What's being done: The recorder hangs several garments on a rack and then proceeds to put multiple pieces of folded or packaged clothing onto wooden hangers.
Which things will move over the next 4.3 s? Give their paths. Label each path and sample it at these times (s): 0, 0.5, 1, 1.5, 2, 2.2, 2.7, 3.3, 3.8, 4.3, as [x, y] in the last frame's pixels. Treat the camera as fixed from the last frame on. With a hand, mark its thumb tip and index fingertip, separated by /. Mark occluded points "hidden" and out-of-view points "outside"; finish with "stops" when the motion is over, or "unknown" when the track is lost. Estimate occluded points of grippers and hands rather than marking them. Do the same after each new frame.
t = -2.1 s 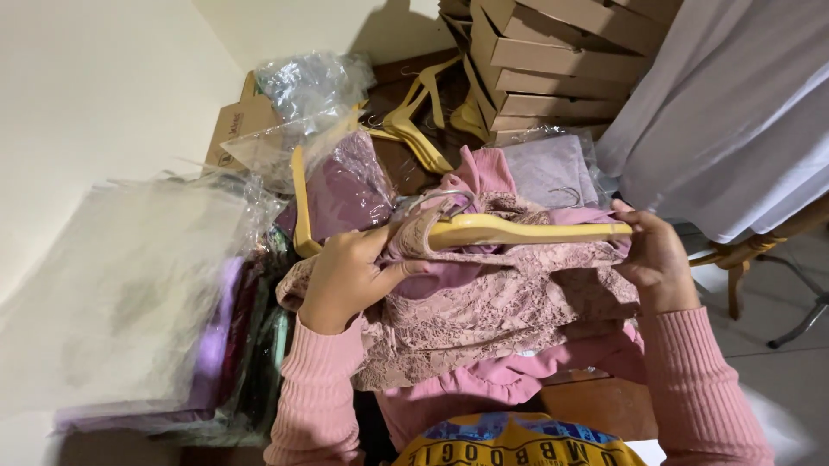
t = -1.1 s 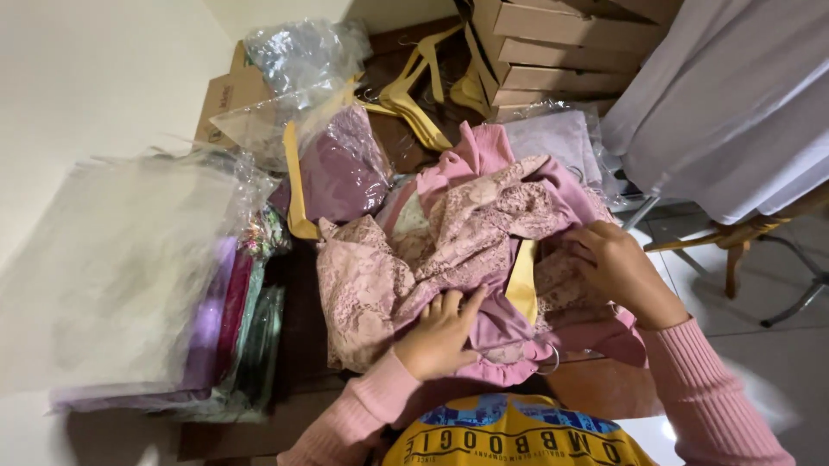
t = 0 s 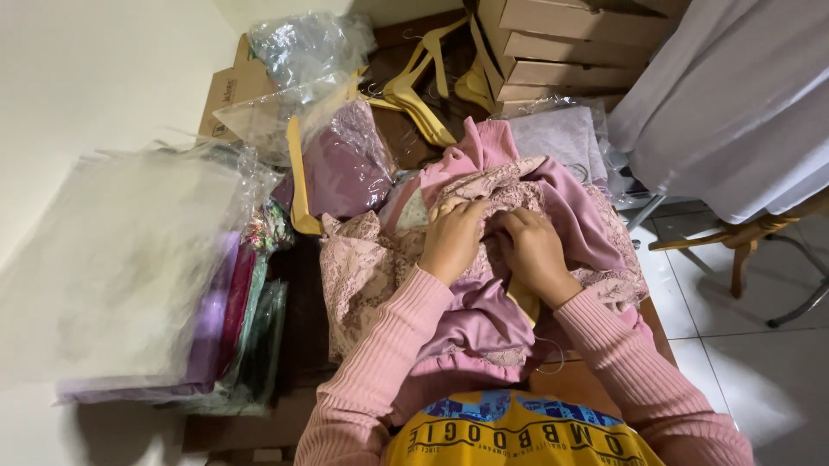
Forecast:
pink lace and satin dress: [479, 259] [477, 260] [474, 254] [474, 248] [461, 256] [459, 259] [477, 270] [472, 266] [470, 264] [465, 254]
wooden hanger with metal hook: [523, 298] [523, 298] [525, 321] [520, 297] [513, 288] [513, 288] [472, 202] [464, 142] [474, 133] [444, 109]
left hand: [479, 223]/[484, 201] [462, 196]/[480, 193] [416, 183]/[427, 170] [394, 202]/[397, 182] [397, 216]/[404, 207] [388, 215]/[395, 203] [375, 230]/[395, 219] [360, 236]/[361, 220] [333, 238]/[334, 233] [301, 232]/[304, 229]
right hand: [504, 235]/[502, 225] [509, 247]/[509, 239] [545, 303]/[537, 286] [596, 237]/[582, 217] [530, 213]/[495, 191] [518, 213]/[493, 204] [553, 202]/[540, 184] [588, 194]/[584, 157] [593, 194]/[591, 155] [617, 153]/[624, 125]

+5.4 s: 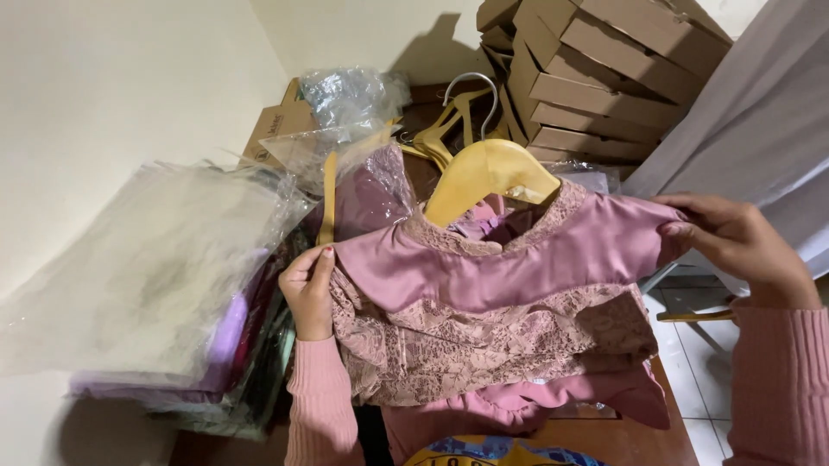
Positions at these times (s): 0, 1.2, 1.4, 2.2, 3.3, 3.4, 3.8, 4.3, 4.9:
pink lace and satin dress: [492, 300] [495, 298] [492, 297] [493, 320] [501, 327] [500, 328] [500, 330] [494, 332] [464, 332]
wooden hanger with metal hook: [492, 171] [474, 181] [465, 176] [488, 207] [575, 308] [565, 309] [559, 315] [549, 251] [487, 243]
left hand: [326, 251]/[331, 245] [363, 288]/[356, 265] [344, 284]/[334, 266] [339, 282]/[329, 273] [396, 325]/[397, 321] [396, 315]/[400, 308] [410, 322]/[407, 296] [387, 306]/[397, 306] [414, 286]/[401, 255]
right hand: [672, 234]/[655, 210] [674, 214]/[674, 195] [680, 209]/[673, 204] [685, 264]/[651, 233] [655, 357]/[646, 341] [646, 359]/[638, 340] [640, 359]/[630, 339] [635, 311]/[631, 294] [512, 272]/[502, 226]

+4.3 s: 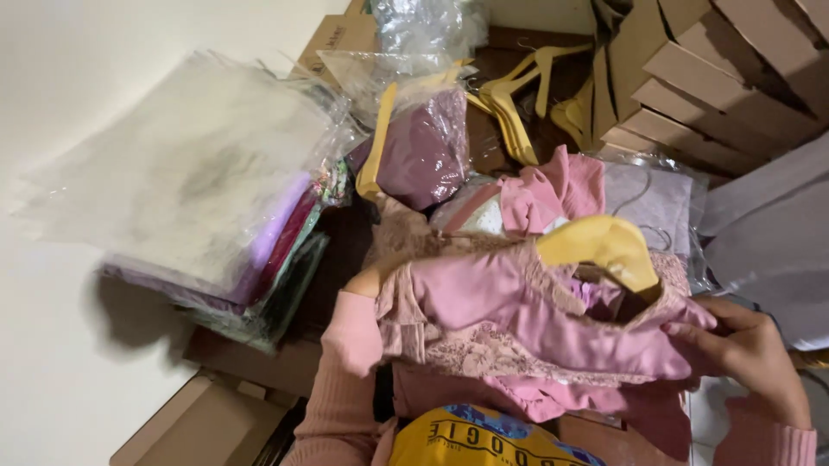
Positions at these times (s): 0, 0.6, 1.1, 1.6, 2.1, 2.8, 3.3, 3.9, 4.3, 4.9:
pink lace and satin dress: [518, 311] [501, 310] [511, 310] [524, 311] stops
wooden hanger with metal hook: [598, 243] [545, 219] [530, 221] [544, 219] [556, 217] stops
wooden hanger with metal hook: [495, 93] [495, 93] [495, 93] [495, 93] [495, 93] [485, 85] [486, 63] [503, 119] [534, 186] [535, 210]
left hand: [410, 256]/[419, 259] [457, 247]/[451, 210] [502, 259]/[500, 226] [559, 216]/[557, 216] [565, 218]/[557, 197] [559, 213]/[548, 197] [559, 213]/[552, 203] [530, 179]/[526, 162] [507, 191]/[510, 180] [495, 226]/[487, 217]
right hand: [676, 329]/[676, 310] [563, 257]/[568, 207] [519, 247]/[525, 222] [538, 227]/[539, 205] [527, 143]/[522, 139] [498, 141]/[508, 119] [499, 130]/[503, 112] [586, 225]/[572, 182] [599, 316]/[605, 270] [591, 305]/[590, 265]

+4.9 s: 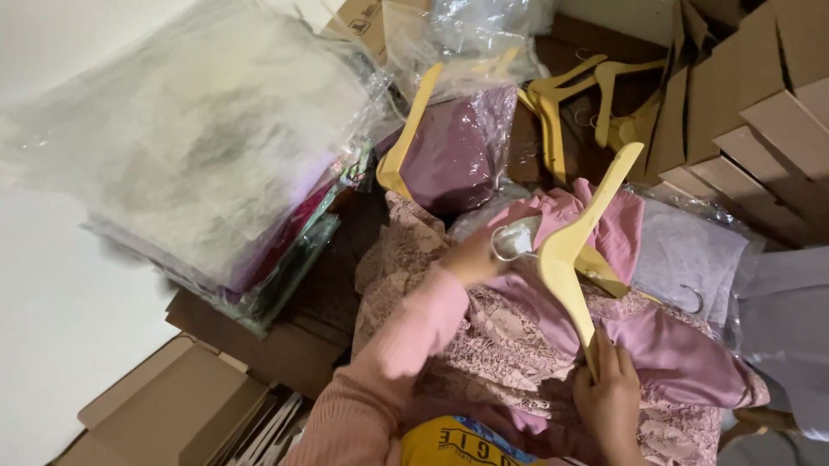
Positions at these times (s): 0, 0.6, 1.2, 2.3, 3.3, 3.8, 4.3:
wooden hanger with metal hook: [560, 259] [574, 256] [647, 252] [667, 277] stops
folded mauve garment: [453, 153] [459, 145] [508, 174] [521, 278] [555, 335] [636, 336] [665, 332]
clear plastic garment bag: [453, 119] [459, 106] [517, 145] [604, 313] [574, 347] [511, 254] [393, 132]
left hand: [514, 260]/[508, 245] [434, 175]/[453, 174] [471, 190]/[499, 184] [445, 285]/[456, 222] [469, 319]/[479, 247] [398, 191]/[423, 198] [268, 186]/[288, 167]
right hand: [591, 366]/[602, 327] [600, 362]/[609, 328] [669, 390]/[684, 350] [815, 413]/outside [564, 374]/[576, 319] [655, 348]/[653, 332] [716, 324]/[742, 305]

